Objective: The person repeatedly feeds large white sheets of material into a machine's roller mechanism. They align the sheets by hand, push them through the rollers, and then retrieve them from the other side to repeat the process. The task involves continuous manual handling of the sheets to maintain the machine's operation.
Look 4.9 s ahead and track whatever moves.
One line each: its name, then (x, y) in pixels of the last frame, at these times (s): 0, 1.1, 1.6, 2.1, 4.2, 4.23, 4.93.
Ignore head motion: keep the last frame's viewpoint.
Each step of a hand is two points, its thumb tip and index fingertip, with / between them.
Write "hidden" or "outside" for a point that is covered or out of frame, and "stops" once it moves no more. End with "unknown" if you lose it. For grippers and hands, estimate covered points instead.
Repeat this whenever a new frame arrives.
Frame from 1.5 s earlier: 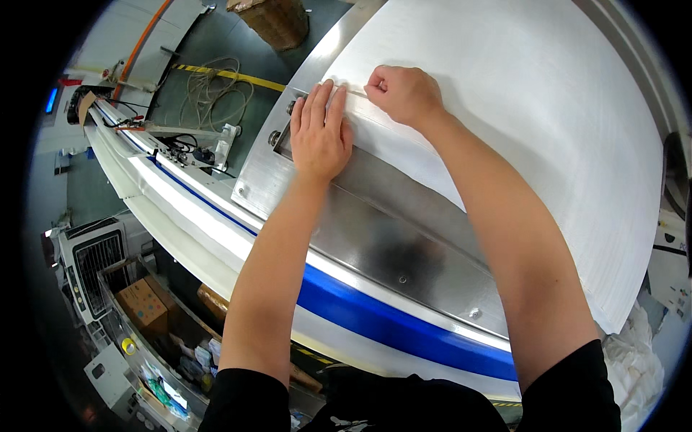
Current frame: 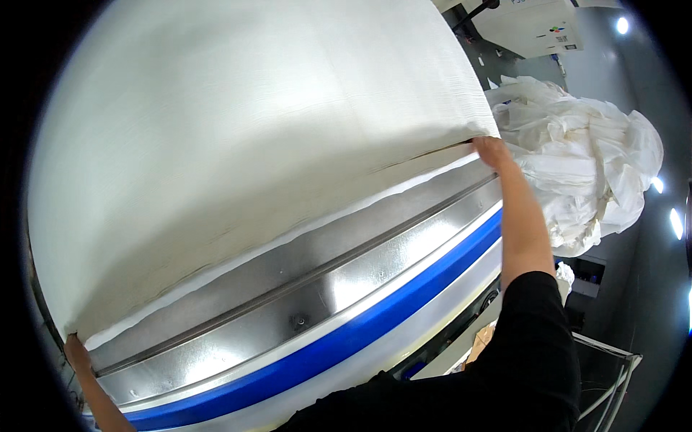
folded white sheet stack: (297, 219) (306, 351) (292, 353) (317, 324) (142, 427) stops
left hand: (73, 335)/(74, 335) (136, 429)/(136, 425) (152, 419)/(149, 419) (139, 393)/(131, 384) (132, 348)/(118, 342) (132, 348)/(118, 342) (85, 337)/(70, 331)
right hand: (472, 144)/(476, 143) (521, 223)/(514, 215) (509, 238)/(510, 239) (507, 250)/(507, 243) (74, 314)/(75, 308) (74, 313)/(75, 307) (73, 306)/(74, 299)

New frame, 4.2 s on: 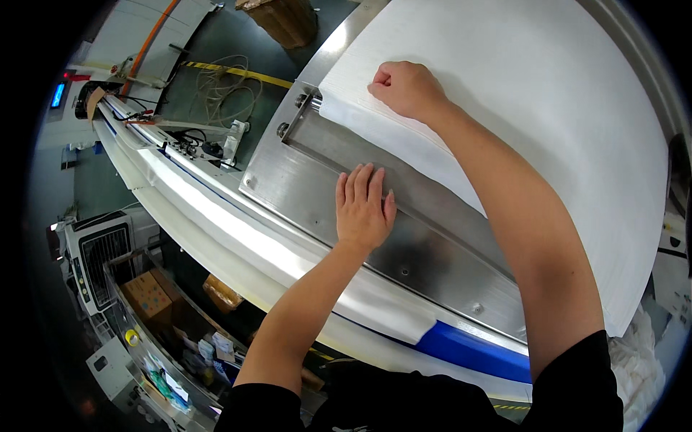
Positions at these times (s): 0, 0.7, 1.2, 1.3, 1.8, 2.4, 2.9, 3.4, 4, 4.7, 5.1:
folded white sheet stack: hidden (458, 178) (441, 167) (444, 175) (515, 241) (533, 274) (551, 276) (497, 354) (463, 356) (498, 360) (531, 373)
left hand: (388, 194)/(380, 171) (346, 112)/(343, 82) (338, 122)/(338, 102) (331, 126)/(333, 109) (307, 118)/(321, 100) (265, 89)/(265, 86) (267, 93)/(280, 84) (217, 216)/(229, 207) (231, 229)/(225, 222) (475, 310)/(486, 303) (519, 362)/(527, 359)
right hand: (377, 87)/(381, 87) (383, 84)/(389, 84) (383, 81)/(389, 81) (383, 91)/(385, 91) (586, 279)/(580, 286) (612, 332)/(611, 332) (619, 350)/(621, 341) (589, 392)/(591, 384) (568, 396)/(566, 397) (563, 400)/(564, 395) (557, 391)/(557, 387)

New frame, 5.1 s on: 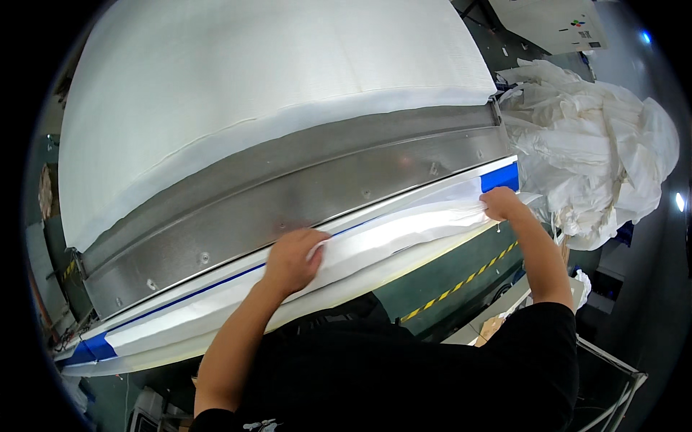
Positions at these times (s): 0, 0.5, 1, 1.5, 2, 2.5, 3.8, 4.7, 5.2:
folded white sheet stack: (330, 251) (264, 286) (192, 313) (192, 313) (192, 313) (192, 313) (192, 313) hidden hidden
left hand: (320, 249)/(326, 239) (387, 238)/(377, 246) (210, 250)/(216, 243) (265, 263)/(260, 253) (243, 261)/(239, 253) (84, 261)/(78, 258) unknown
right hand: (489, 209)/(486, 205) (439, 247)/(432, 236) (413, 227)/(422, 225) (369, 233)/(373, 229) (348, 241)/(354, 235) (307, 261)/(314, 254) (326, 236)/(331, 227) (134, 228)/(140, 222) (83, 217)/(86, 212)

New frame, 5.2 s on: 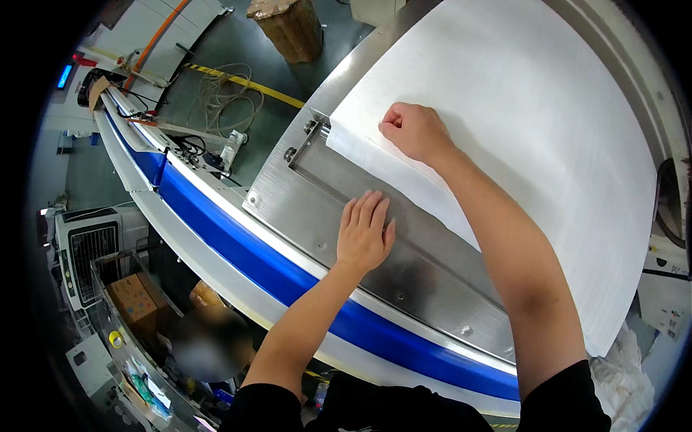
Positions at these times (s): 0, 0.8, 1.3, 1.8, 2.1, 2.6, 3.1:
folded white sheet stack: hidden (453, 208) (478, 234) (516, 279) (540, 299) (539, 303) (534, 342)
left hand: (390, 222)/(387, 201) (358, 149)/(366, 121) (339, 166)/(344, 149) (312, 132)/(319, 129) (289, 112)/(287, 110) (261, 114)/(269, 106) (226, 170)/(241, 163)
right hand: (387, 125)/(391, 125) (390, 121)/(393, 121) (422, 188)/(426, 186) (582, 319)/(575, 324) (595, 338)/(589, 344) (592, 359)/(594, 353) (590, 395)/(592, 386)

